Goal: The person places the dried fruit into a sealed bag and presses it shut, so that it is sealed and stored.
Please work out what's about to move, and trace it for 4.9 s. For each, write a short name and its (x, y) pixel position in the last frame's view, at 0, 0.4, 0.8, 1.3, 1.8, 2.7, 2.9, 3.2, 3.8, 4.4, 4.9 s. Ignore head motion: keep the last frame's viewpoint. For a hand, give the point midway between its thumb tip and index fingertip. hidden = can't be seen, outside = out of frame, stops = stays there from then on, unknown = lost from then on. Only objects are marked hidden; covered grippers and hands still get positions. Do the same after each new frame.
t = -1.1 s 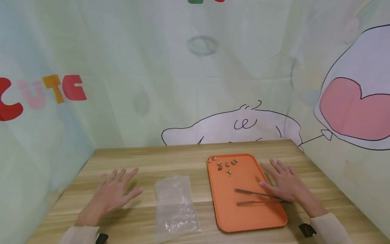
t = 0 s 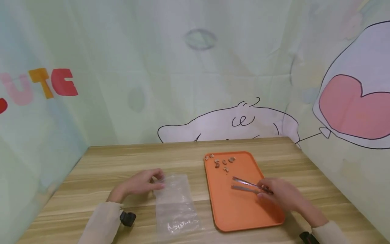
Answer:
clear zip bag: (175, 205) (177, 199) (172, 181) (170, 183) (170, 184) (171, 186) stops
metal tongs: (256, 188) (247, 173) (245, 172) (245, 170) (223, 149) (222, 146) (233, 148) (242, 154) (242, 160) (222, 145) (208, 155)
dried fruit piece: (226, 169) (226, 169) (226, 169) (224, 167) (196, 147) (170, 208) stops
dried fruit piece: (224, 162) (224, 162) (224, 162) (224, 162) (224, 162) (224, 162) (224, 162) (224, 162) (225, 161) (196, 145) (174, 176)
left hand: (159, 181) (155, 173) (155, 168) (152, 174) stops
right hand: (248, 190) (241, 177) (239, 174) (240, 172) (221, 154) (215, 150) (229, 151) (238, 157) (239, 162) (220, 148) (206, 158)

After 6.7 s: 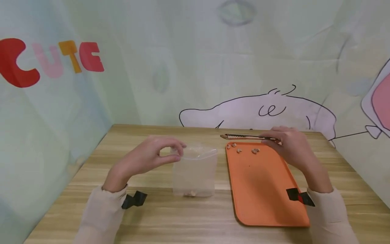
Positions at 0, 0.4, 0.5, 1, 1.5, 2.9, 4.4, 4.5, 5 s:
metal tongs: (251, 138) (233, 147) (231, 148) (250, 136) (259, 150) (248, 137) (265, 133) (259, 133) (239, 145)
dried fruit piece: (224, 136) (203, 148) (201, 150) (187, 192) (187, 192) hidden hidden hidden hidden
dried fruit piece: (239, 150) (239, 150) (239, 150) (239, 150) (239, 151) (195, 182) hidden hidden hidden
dried fruit piece: (254, 151) (254, 151) (254, 151) (254, 151) (254, 151) (254, 151) (239, 131) (230, 131) (200, 156)
right hand: (252, 141) (236, 147) (234, 148) (253, 140) (257, 152) (245, 140) (263, 137) (259, 137) (238, 145)

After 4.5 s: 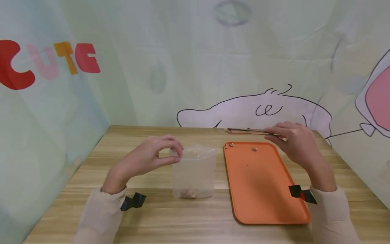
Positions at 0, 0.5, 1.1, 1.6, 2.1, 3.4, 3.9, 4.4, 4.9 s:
metal tongs: (256, 132) (236, 144) (269, 143) (273, 148) (250, 134) (249, 142) (248, 136) (222, 142) (250, 136)
dried fruit piece: (228, 131) (198, 156) hidden hidden hidden hidden hidden hidden hidden
dried fruit piece: (254, 149) (254, 149) (254, 149) (254, 147) (221, 134) hidden hidden hidden hidden
dried fruit piece: (232, 144) (232, 144) (232, 144) (232, 144) (232, 144) (231, 144) (229, 135) (194, 149) hidden
right hand: (256, 136) (236, 144) (267, 145) (270, 149) (251, 137) (247, 144) (247, 139) (225, 141) (247, 139)

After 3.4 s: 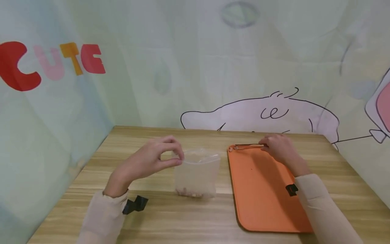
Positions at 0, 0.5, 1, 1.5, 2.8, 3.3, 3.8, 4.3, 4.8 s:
clear zip bag: (196, 174) (197, 174) (198, 175) (199, 174) (200, 176) (201, 176) (201, 175) (202, 177) (206, 182)
metal tongs: (254, 146) (253, 141) (227, 148) (255, 141) (249, 135) (235, 148) (279, 165) (274, 179) (282, 185)
dried fruit piece: (235, 147) (233, 139) (198, 153) hidden hidden hidden hidden hidden hidden
dried fruit piece: (230, 149) (230, 149) (230, 149) (230, 149) (224, 132) (205, 162) hidden hidden hidden
left hand: (176, 162) (177, 161) (177, 162) (179, 162) (180, 163) (181, 164) (183, 155) (182, 163) (184, 163)
right hand: (252, 147) (252, 143) (230, 146) (251, 143) (247, 141) (233, 149) (275, 167) (269, 181) (229, 167)

